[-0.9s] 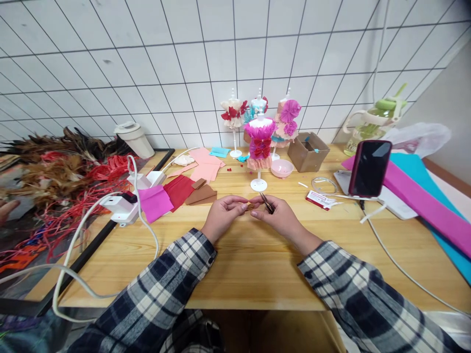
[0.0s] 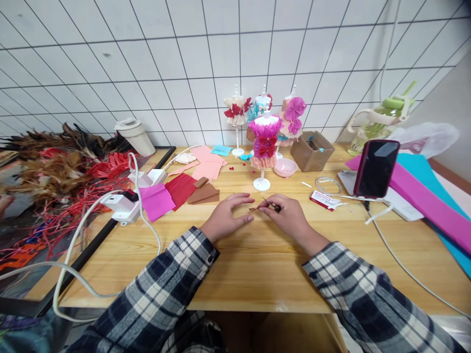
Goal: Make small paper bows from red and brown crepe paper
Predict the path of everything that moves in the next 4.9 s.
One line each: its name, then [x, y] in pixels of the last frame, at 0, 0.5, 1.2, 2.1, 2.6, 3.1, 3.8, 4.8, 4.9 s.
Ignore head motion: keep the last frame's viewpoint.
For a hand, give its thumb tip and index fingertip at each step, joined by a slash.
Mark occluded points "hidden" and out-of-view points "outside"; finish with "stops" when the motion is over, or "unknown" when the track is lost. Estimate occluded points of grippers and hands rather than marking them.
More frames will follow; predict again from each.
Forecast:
black and silver thread snips: [273, 207] [270, 209] [270, 211] hidden hidden hidden [275, 206] [289, 202] [289, 202]
left hand: [255, 217]/[255, 203] [253, 213]/[255, 212] [253, 212]/[255, 212] [251, 209]/[251, 208] [250, 208]/[251, 208] [250, 209]/[251, 209] [253, 210]/[245, 191] [256, 211]/[251, 210] [257, 212]/[251, 211]
right hand: [259, 209]/[259, 210] [257, 213]/[254, 207] [258, 209]/[259, 209] [255, 209]/[257, 219] [252, 209]/[257, 220] [252, 210]/[257, 221] [264, 204]/[261, 200] [254, 209]/[255, 211] [255, 209]/[255, 209]

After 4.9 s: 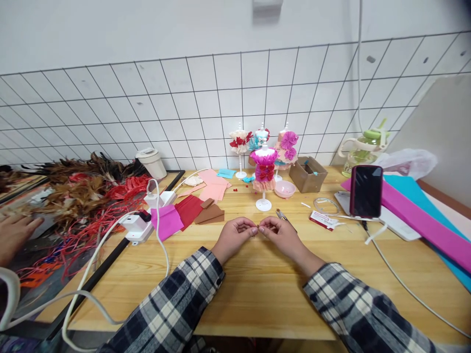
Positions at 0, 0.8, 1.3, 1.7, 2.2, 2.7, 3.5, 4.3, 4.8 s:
left hand: [261, 230]/[256, 229] [257, 227]/[253, 227] [260, 230]/[255, 230] [258, 227]/[253, 226] [258, 228]/[254, 228] [259, 232]/[256, 232] [259, 228]/[255, 226] [258, 229]/[251, 211] [258, 225]/[256, 225]
right hand: [259, 228]/[259, 228] [258, 229]/[259, 229] [257, 230]/[257, 227] [259, 226]/[262, 228] [262, 225]/[261, 218] [260, 227]/[261, 227] [260, 226]/[259, 223] [258, 227]/[261, 228] [259, 225]/[261, 229]

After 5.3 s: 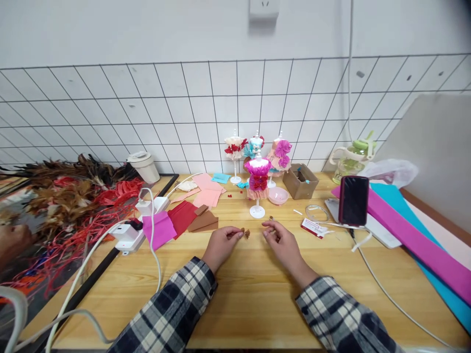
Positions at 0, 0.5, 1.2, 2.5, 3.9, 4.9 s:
narrow brown crepe paper strip: [242, 230] hidden hidden hidden [264, 231] [242, 222]
short white tape strip: hidden hidden [328, 237] hidden [269, 236] [243, 220]
left hand: [243, 234]/[244, 235] [233, 228]/[236, 221] [259, 247]/[263, 244] [305, 249]/[304, 251] [263, 236]/[270, 235] [234, 234]/[244, 222]
right hand: [265, 233]/[264, 226] [339, 240]/[332, 227] [330, 237]/[332, 241] [309, 245]/[303, 248] [320, 241]/[313, 219] [250, 229]/[246, 226]

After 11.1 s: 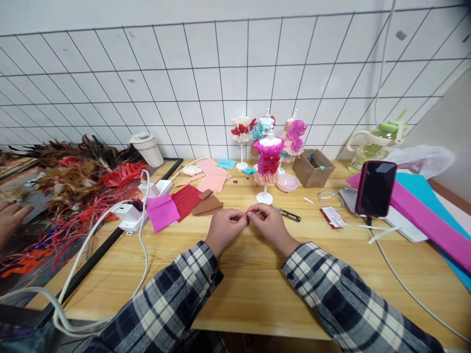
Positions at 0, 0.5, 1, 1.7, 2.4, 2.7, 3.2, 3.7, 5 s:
narrow brown crepe paper strip: [247, 214] [246, 212] [252, 219] [249, 211] [251, 213] [251, 215] [253, 205] [253, 209] hidden
left hand: [247, 217]/[248, 220] [248, 215]/[249, 217] [250, 220]/[254, 221] [247, 215]/[251, 214] [249, 216]/[254, 217] [251, 218]/[257, 218] [242, 218]/[239, 214] [247, 211]/[243, 213] [249, 214]/[242, 210]
right hand: [249, 214]/[247, 215] [255, 205]/[257, 208] [304, 177]/[309, 177] [264, 205]/[259, 202] [254, 215]/[252, 215] [254, 216]/[252, 217] [258, 210]/[252, 207] [257, 214]/[253, 209] [254, 217]/[248, 216]

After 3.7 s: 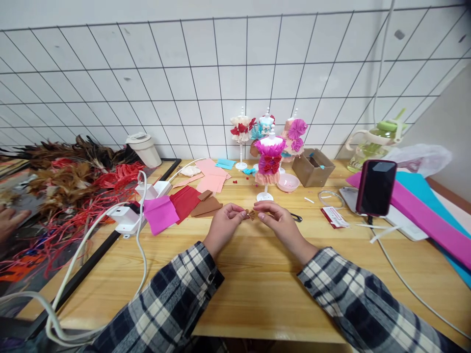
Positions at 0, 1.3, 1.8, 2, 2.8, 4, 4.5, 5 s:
small brown crepe paper bow: [249, 214] [248, 217] [249, 217] [251, 217] [254, 220] [257, 220] [255, 216] [259, 219]
left hand: [248, 212]/[243, 214] [250, 215]/[243, 211] [252, 217]/[244, 209] [253, 219]/[245, 210] [257, 222]/[251, 213] [251, 224]/[253, 201] [255, 220]/[251, 218] [256, 222]/[254, 224]
right hand: [259, 215]/[255, 210] [256, 218]/[249, 218] [256, 218]/[249, 218] [255, 217]/[250, 217] [256, 219]/[254, 207] [256, 217]/[257, 223] [259, 213]/[259, 215] [257, 216]/[257, 216]

